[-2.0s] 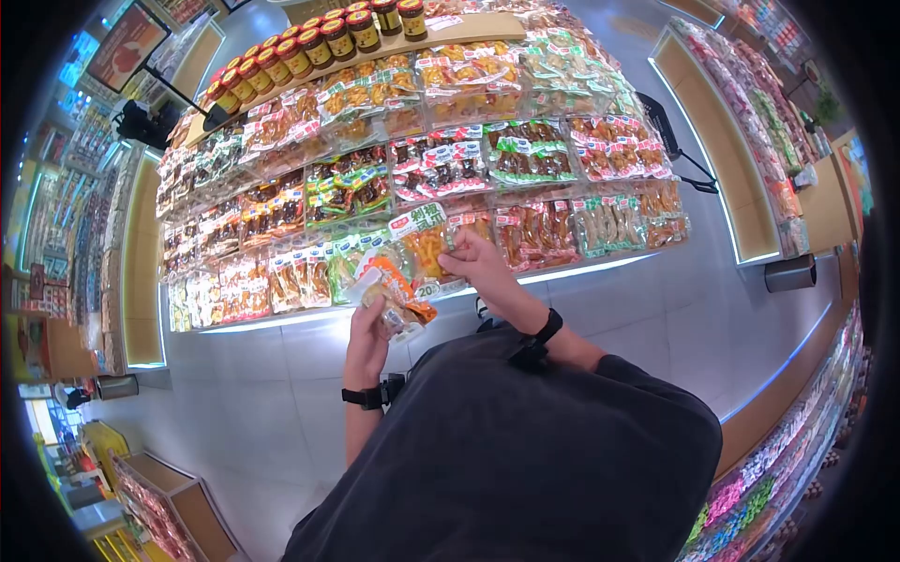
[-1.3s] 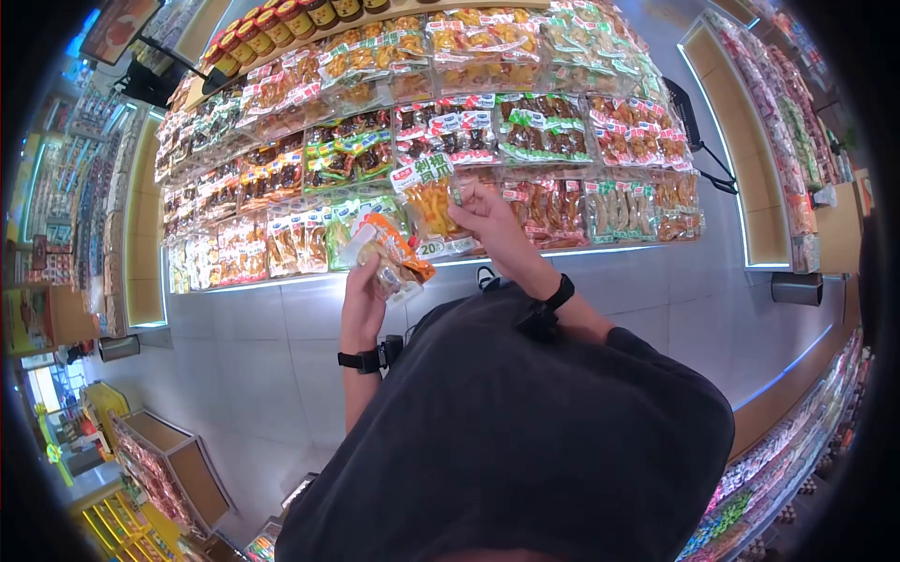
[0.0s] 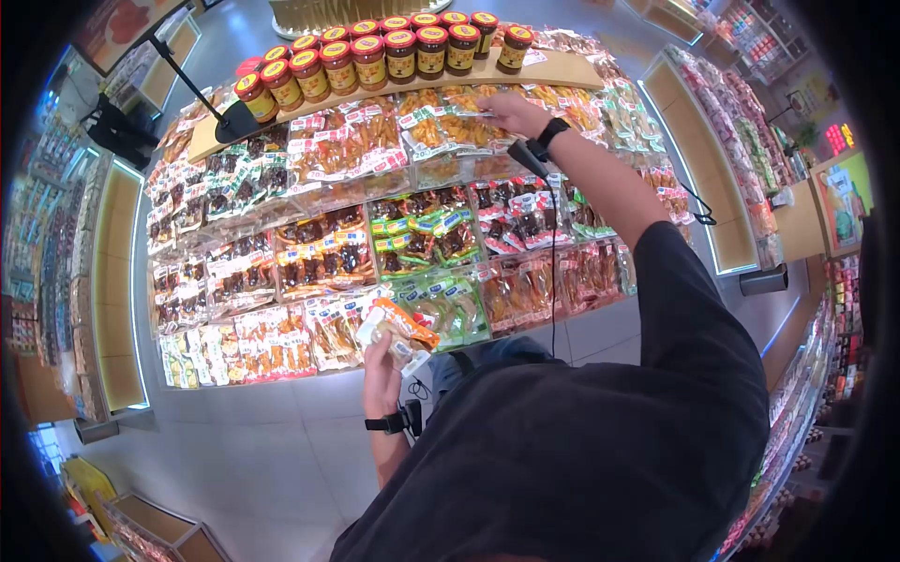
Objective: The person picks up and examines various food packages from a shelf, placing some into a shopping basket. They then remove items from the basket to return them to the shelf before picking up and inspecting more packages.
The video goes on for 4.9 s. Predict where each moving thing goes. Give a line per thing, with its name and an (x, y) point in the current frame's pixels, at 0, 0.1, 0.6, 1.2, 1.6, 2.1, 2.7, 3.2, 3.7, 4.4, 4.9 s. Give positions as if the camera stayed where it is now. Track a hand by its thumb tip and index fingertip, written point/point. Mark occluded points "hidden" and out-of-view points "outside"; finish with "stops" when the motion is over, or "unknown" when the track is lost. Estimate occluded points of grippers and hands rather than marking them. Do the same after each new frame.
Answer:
yellow snack pack with green-white label: (478, 112) (462, 108) (451, 112) hidden hidden hidden hidden hidden hidden hidden hidden
dark snack pack with red-white label: hidden hidden hidden hidden (449, 286) hidden hidden hidden (457, 305) (501, 262) (557, 262)
pale chicken feet pack with green label: (390, 341) (387, 340) (366, 347) (369, 329) (414, 306) (412, 330) (399, 328) (409, 326) (425, 324) (446, 325) (464, 312)
orange spicy snack packet: (408, 323) (404, 323) (380, 329) (387, 310) (433, 285) (429, 311) (415, 309) (428, 305) (442, 304) (472, 314) (480, 293)
left hand: (385, 334)/(393, 329) (380, 336)/(388, 331) (358, 343)/(362, 336) (366, 324)/(370, 312) (411, 298)/(414, 282) (413, 327)/(412, 311) (396, 324)/(398, 310) (408, 322)/(410, 306) (424, 322)/(419, 303) (448, 322)/(441, 286) (453, 301)/(455, 291)
right hand: (476, 103)/(480, 99) (456, 102)/(460, 98) (441, 100)/(442, 101) (467, 105)/(481, 83) (490, 181)/(494, 158) (422, 119)/(413, 100) (443, 111)/(438, 102) (437, 116)/(437, 100) (468, 142)/(463, 129) (514, 284)/(508, 277) (572, 286)/(576, 273)

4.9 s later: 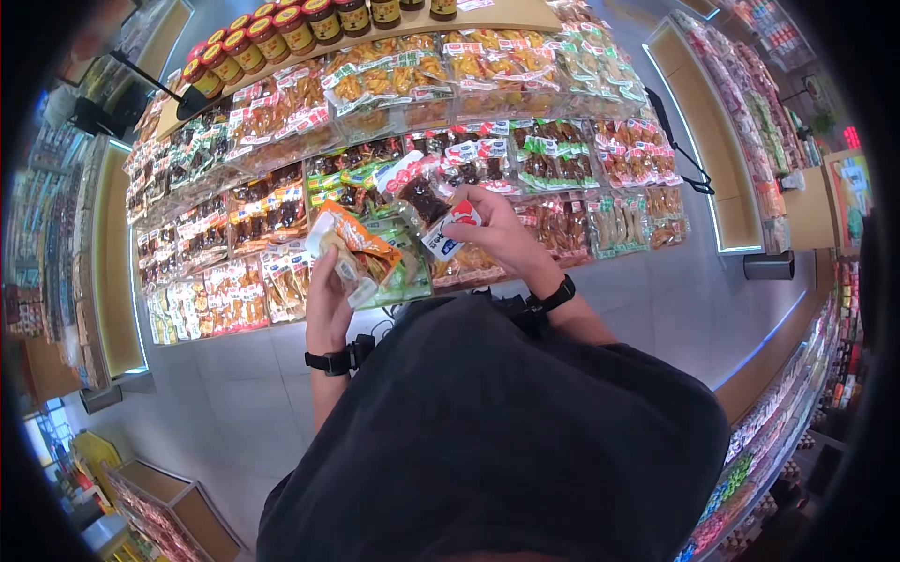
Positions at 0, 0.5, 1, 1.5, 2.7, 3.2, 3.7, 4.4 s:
dark snack pack with red-white label: (429, 205) (457, 250) (443, 268) (379, 309) (459, 165) (451, 172) hidden hidden
pale chicken feet pack with green label: (345, 260) (398, 254) (416, 283) (356, 322) (286, 348) (307, 298) (326, 305) (276, 347)
orange spicy snack packet: (363, 242) (416, 226) (462, 294) (400, 336) (303, 328) (329, 279) (348, 282) (327, 306)
left hand: (329, 249)/(339, 239) (404, 253)/(398, 245) (441, 288)/(420, 267) (376, 330)/(367, 306) (287, 339)/(284, 333) (302, 297)/(305, 290) (313, 295)/(322, 281) (254, 346)/(278, 328)
right hand: (448, 233)/(456, 218) (479, 208)/(468, 220) (463, 238)/(450, 245) (383, 310)/(375, 300) (446, 167)/(458, 164) (440, 175)/(451, 162) (355, 295)/(346, 278) (332, 304)/(322, 288)

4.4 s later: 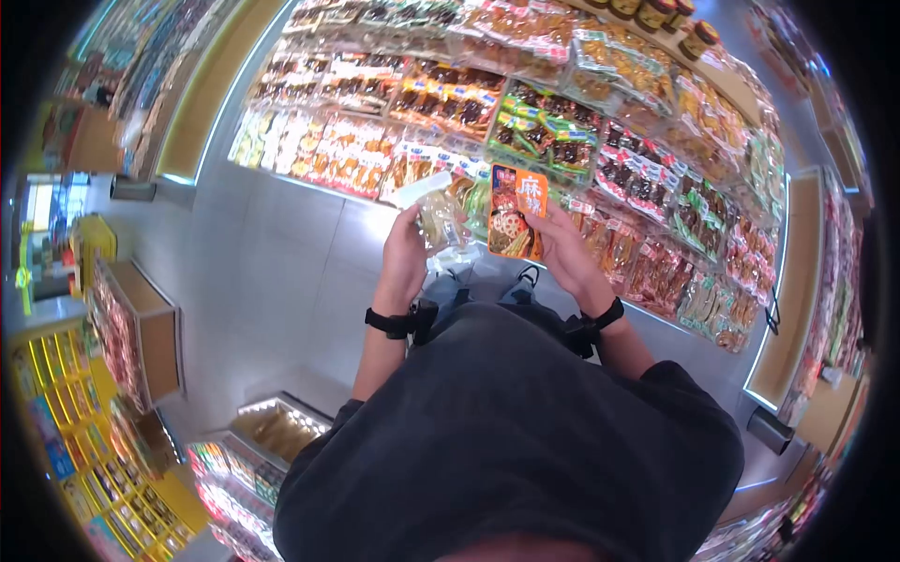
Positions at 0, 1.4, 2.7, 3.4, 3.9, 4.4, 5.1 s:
pale chicken feet pack with green label: (437, 218) (255, 285) (318, 241) (338, 228) (360, 233) (380, 253) (531, 307)
orange spicy snack packet: (517, 212) (268, 255) (298, 221) (309, 207) (327, 213) (348, 233) (502, 273)
left hand: (415, 202)/(448, 202) (242, 279)/(264, 268) (311, 259)/(320, 242) (320, 231)/(327, 232) (340, 238)/(348, 237) (360, 256)/(369, 254) (505, 305)/(510, 303)
right hand: (529, 214)/(518, 194) (267, 291)/(248, 291) (330, 212)/(330, 212) (328, 241)/(347, 229) (357, 252)/(373, 240) (377, 265)/(396, 256) (535, 329)/(545, 315)

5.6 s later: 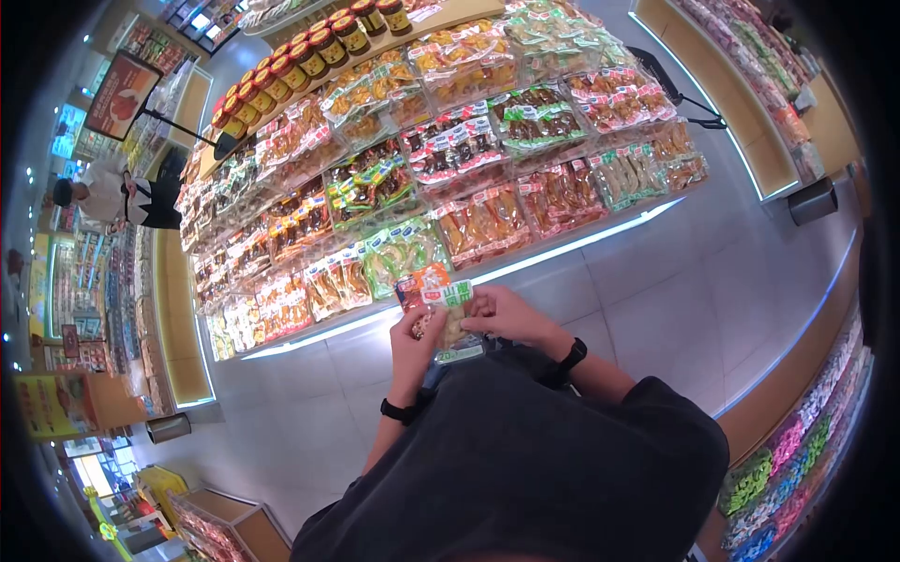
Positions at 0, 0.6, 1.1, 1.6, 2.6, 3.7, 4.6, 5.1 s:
pale chicken feet pack with green label: (454, 316) (499, 294) (653, 209) (697, 120) (555, 19) (549, 17) hidden hidden
orange spicy snack packet: (422, 292) (471, 265) (632, 178) (653, 144) (543, 188) (544, 180) (541, 205) (546, 168)
left hand: (441, 316)/(440, 312) (487, 285)/(488, 286) (640, 197)/(637, 201) (661, 158)/(660, 152) (552, 193)/(549, 186) (551, 187)/(551, 180) (545, 207)/(543, 198) (552, 172)/(551, 164)
right hand: (462, 327)/(461, 315) (514, 302)/(510, 291) (664, 219)/(659, 216) (705, 121)/(700, 116) (552, 28)/(553, 15) (548, 42)/(543, 19) (515, 7)/outside (552, 42)/(548, 39)

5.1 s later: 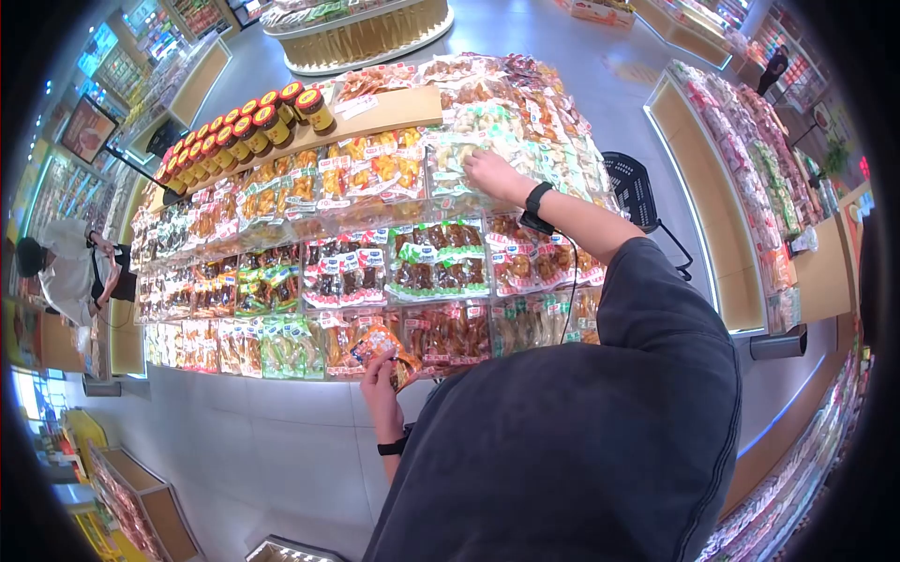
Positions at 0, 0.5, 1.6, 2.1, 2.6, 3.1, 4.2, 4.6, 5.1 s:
orange spicy snack packet: (384, 355) (387, 362) (384, 375) (390, 372) (391, 375) (397, 369) (400, 373) (400, 366) (413, 369)
left hand: (388, 362)/(393, 352) (390, 370)/(396, 360) (386, 380)/(392, 370) (391, 378)/(398, 369) (389, 382)/(398, 372) (395, 375)/(403, 366) (399, 378)/(407, 370) (399, 371)/(408, 363) (417, 384)/(368, 352)
right hand: (476, 178)/(474, 173) (482, 191)/(473, 188) (435, 193)/(430, 181) (426, 190)/(419, 163) (451, 177)/(447, 144) (507, 175)/(497, 163) (482, 195)/(475, 162) (489, 192)/(487, 157) (490, 287)/(480, 266)

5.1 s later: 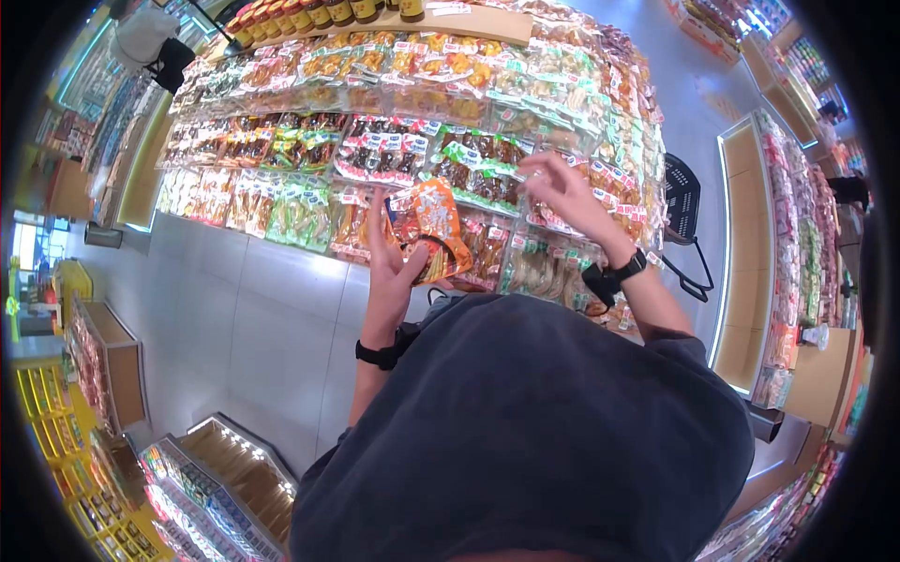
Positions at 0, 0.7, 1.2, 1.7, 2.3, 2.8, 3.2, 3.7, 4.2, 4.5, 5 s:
orange spicy snack packet: (427, 232) (455, 316) (247, 371) (185, 380) (125, 329) (99, 308) (94, 286) (87, 242) (98, 197) (102, 167) (115, 138)
left hand: (426, 247)/(388, 201) (438, 323)/(444, 302) (235, 377)/(242, 361) (179, 385)/(183, 375) (121, 334)/(126, 327) (96, 312)/(100, 306) (91, 290)/(95, 285) (84, 244)/(88, 240) (96, 197)/(100, 194) (100, 167)/(104, 164) (113, 135)/(118, 134)
right hand: (532, 182)/(528, 161) (472, 337)/(472, 330) (263, 381)/(268, 372) (131, 360)/(122, 341) (34, 285)/(29, 287) (29, 299)/(26, 299) (34, 274)/(31, 271) (37, 226)/(35, 224) (38, 208)/(35, 205) (39, 197)/(37, 194) (48, 167)/(47, 164)

